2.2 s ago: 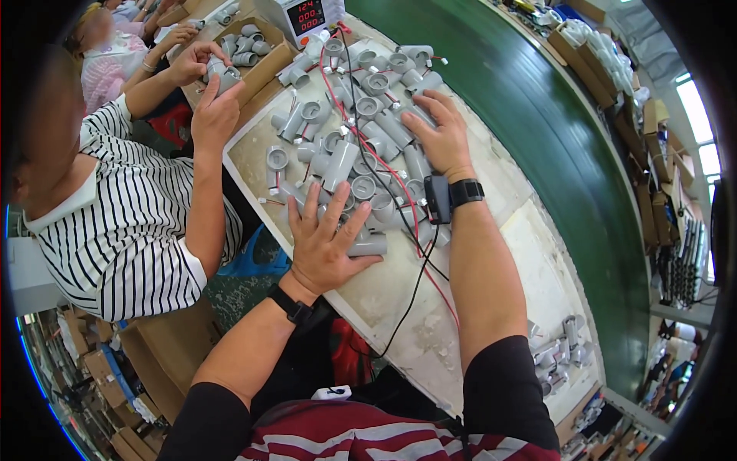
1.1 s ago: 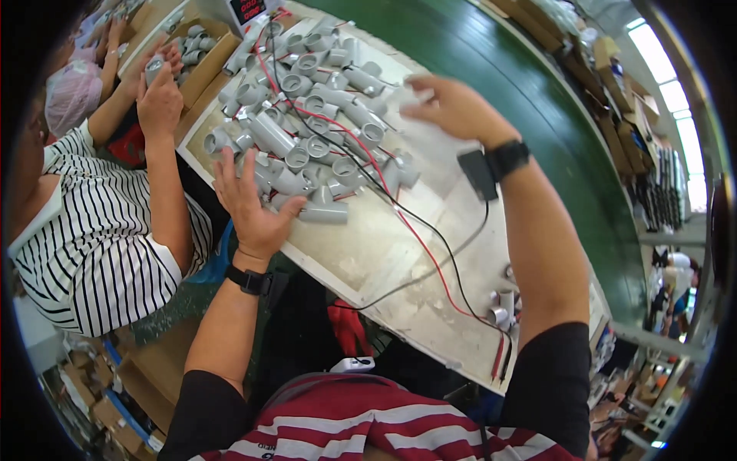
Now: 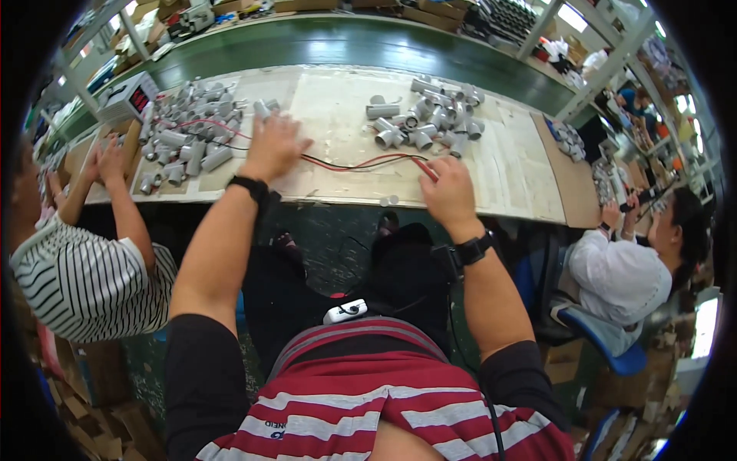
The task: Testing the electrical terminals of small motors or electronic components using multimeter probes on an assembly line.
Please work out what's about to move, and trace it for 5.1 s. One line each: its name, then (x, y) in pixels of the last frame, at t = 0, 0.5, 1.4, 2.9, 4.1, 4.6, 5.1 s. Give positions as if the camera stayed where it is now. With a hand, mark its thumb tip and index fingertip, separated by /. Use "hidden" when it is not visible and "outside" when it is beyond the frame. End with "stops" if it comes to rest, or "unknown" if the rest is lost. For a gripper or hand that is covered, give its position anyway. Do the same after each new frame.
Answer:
red and black test probes: (427, 169) (423, 172) (435, 160) (385, 144) (370, 149) stops
gray T-shaped motor housing: (388, 136) (388, 136) (378, 138) (334, 159) (332, 164) stops
left hand: (308, 144)/(299, 122) (345, 168)/(344, 157) (371, 146)/(383, 122) (333, 170)/(337, 138) (331, 180)/(331, 155) stops
right hand: (420, 177)/(424, 166) (429, 179)/(432, 170) (415, 161)/(417, 164) (368, 143)/(366, 149) (352, 154)/(351, 161) stops

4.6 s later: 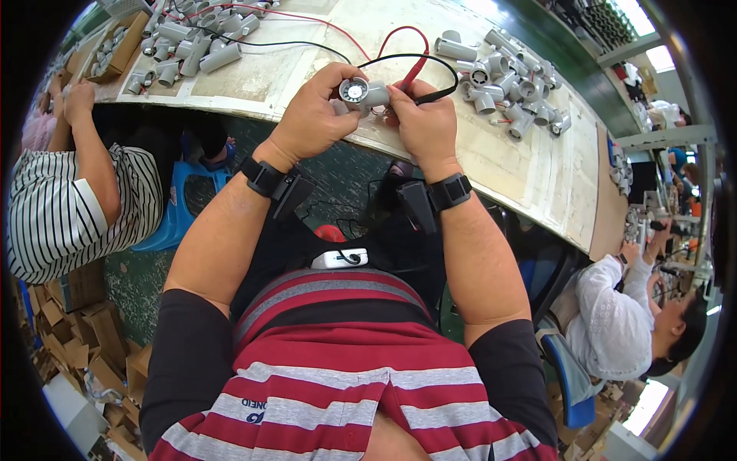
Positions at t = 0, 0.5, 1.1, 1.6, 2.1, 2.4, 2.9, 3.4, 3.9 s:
red and black test probes: (415, 89) (415, 85) (418, 88) (418, 86) (411, 73) outside (446, 57) (438, 57) (451, 86)
gray T-shaped motor housing: (362, 93) (361, 95) (365, 93) (365, 92) (365, 89) (337, 55) (263, 32) (260, 39) (260, 39)
gray T-shaped motor housing: (456, 48) (456, 48) (456, 48) (456, 48) (456, 48) (456, 48) (456, 48) (456, 48) (431, 53)
left hand: (357, 113)/(363, 82) (356, 113)/(362, 84) (361, 114)/(368, 81) (360, 112)/(367, 83) (364, 110)/(368, 76) (339, 72)/(338, 43) (267, 37)/(248, 18) (407, 73)/(414, 56) (420, 68)/(428, 32)
right hand: (389, 89)/(386, 96) (390, 88)/(388, 97) (392, 88)/(389, 95) (392, 87)/(388, 96) (387, 79)/(392, 90) outside (422, 53)/(423, 67) (422, 60)/(429, 64) (425, 84)/(424, 88)

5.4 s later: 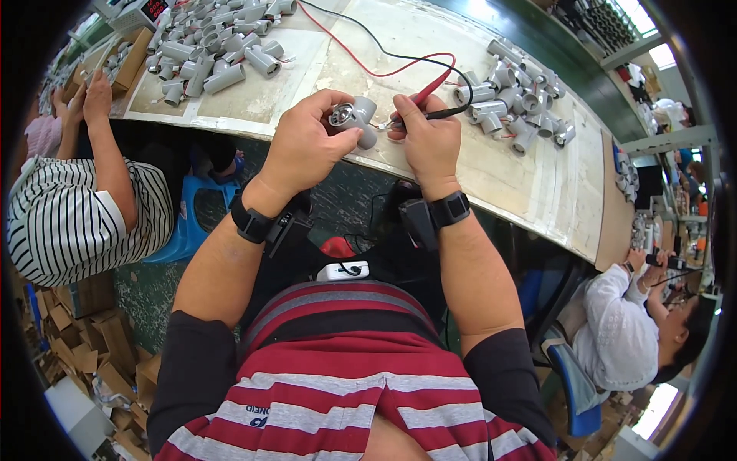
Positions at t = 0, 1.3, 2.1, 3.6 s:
red and black test probes: (425, 105) (418, 103) (414, 100) (469, 80)
gray T-shaped motor housing: (355, 119) (356, 116) (347, 115) (303, 33)
left hand: (358, 130)/(354, 107) (360, 133)/(356, 102) (356, 136)/(344, 89) (365, 111)/(358, 85)
right hand: (400, 96)/(398, 107) (390, 99)/(392, 107) (387, 102)/(391, 108) (443, 69)/(440, 76)

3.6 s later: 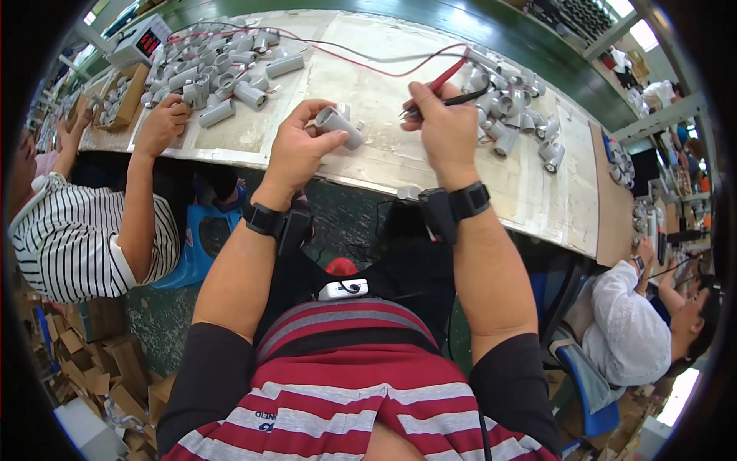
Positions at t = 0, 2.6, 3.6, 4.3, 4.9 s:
red and black test probes: (440, 92) (389, 102) (509, 45) (475, 97) (387, 129)
gray T-shaped motor housing: hidden (466, 125) (478, 124) (381, 146) (331, 198)
left hand: (346, 133)/(338, 110) (345, 143)/(335, 114) (474, 133)/(463, 117) (391, 152)/(386, 140) (312, 189)/(342, 186)
right hand: (414, 84)/(412, 92) (363, 104)/(367, 111) (475, 48)/(478, 52) (447, 89)/(444, 94) (358, 129)/(359, 135)

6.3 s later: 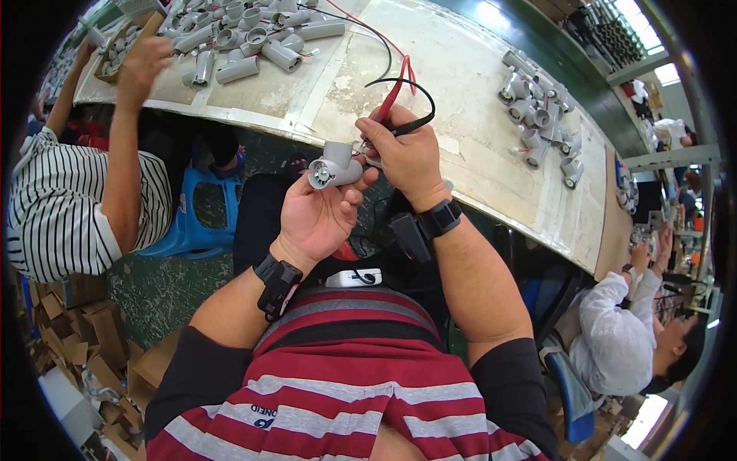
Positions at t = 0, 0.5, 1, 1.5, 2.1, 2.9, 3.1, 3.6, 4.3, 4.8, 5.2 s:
red and black test probes: (391, 115) (387, 114) (387, 114) (387, 115) (437, 123) (566, 111) (591, 102) (580, 118) (462, 113) (464, 123) (470, 118)
gray T-shaped motor housing: (335, 168) (334, 170) (333, 170) (334, 169) (237, 108) (243, 68) stops
gray T-shaped motor housing: (536, 150) (536, 150) (536, 150) (536, 150) (536, 150) (536, 150) (536, 150) (516, 155) (404, 136) (406, 115) (377, 113)
left hand: (318, 162)/(363, 158) (319, 161)/(362, 157) (320, 161)/(363, 158) (321, 160)/(362, 157) (233, 103)/(238, 94) (426, 135)/(420, 111) (512, 173)/(513, 144) (505, 166)/(511, 131) (392, 126)/(395, 96) (405, 142)/(400, 101) (381, 135)/(377, 89)
right hand: (361, 123)/(366, 126) (356, 124)/(363, 128) (358, 123)/(365, 127) (358, 123)/(365, 127) (413, 111)/(409, 115) (544, 109)/(549, 113) (573, 100)/(578, 104) (561, 116)/(564, 119) (440, 104)/(436, 110) (445, 117)/(449, 124) (446, 113)/(446, 122)

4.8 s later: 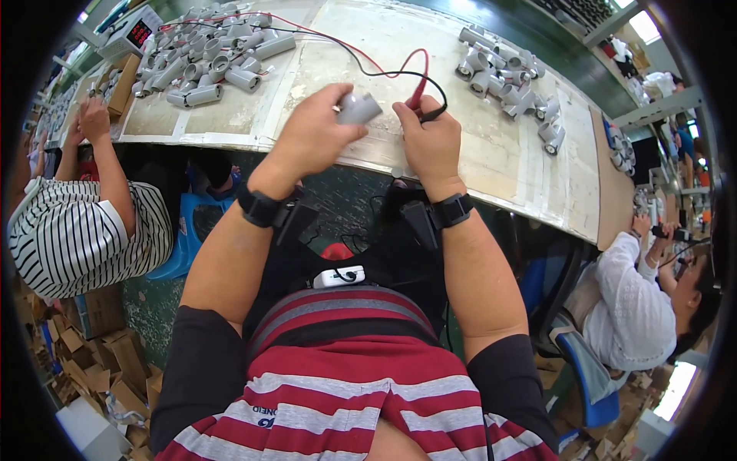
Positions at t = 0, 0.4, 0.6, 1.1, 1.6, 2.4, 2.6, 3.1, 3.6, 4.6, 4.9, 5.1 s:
red and black test probes: (420, 106) (425, 100) (413, 101) (379, 96) (382, 95) (392, 88) (398, 85) (411, 82) (407, 85) (514, 93) (493, 142) (503, 137)
gray T-shaped motor housing: (358, 109) (328, 113) (315, 118) (318, 120) (320, 114) (343, 98) (343, 97) (350, 94) (345, 93) (241, 84) hidden hidden
left hand: (363, 136)/(354, 98) (336, 133)/(328, 92) (328, 135)/(321, 94) (332, 138)/(324, 94) (337, 137)/(330, 95) (356, 124)/(350, 82) (358, 125)/(351, 82) (367, 117)/(359, 77) (362, 116)/(348, 76) (259, 80)/(238, 71) (426, 136)/(433, 100) (468, 126)/(478, 76)
right hand: (399, 104)/(406, 110) (399, 100)/(404, 109) (386, 94)/(385, 104) (352, 93)/(356, 101) (355, 98)/(358, 105) (372, 80)/(375, 89) (376, 79)/(378, 89) (389, 77)/(390, 84) (386, 78)/(388, 87) (503, 95)/(508, 93) (500, 142)/(502, 137) (515, 145)/(518, 140)

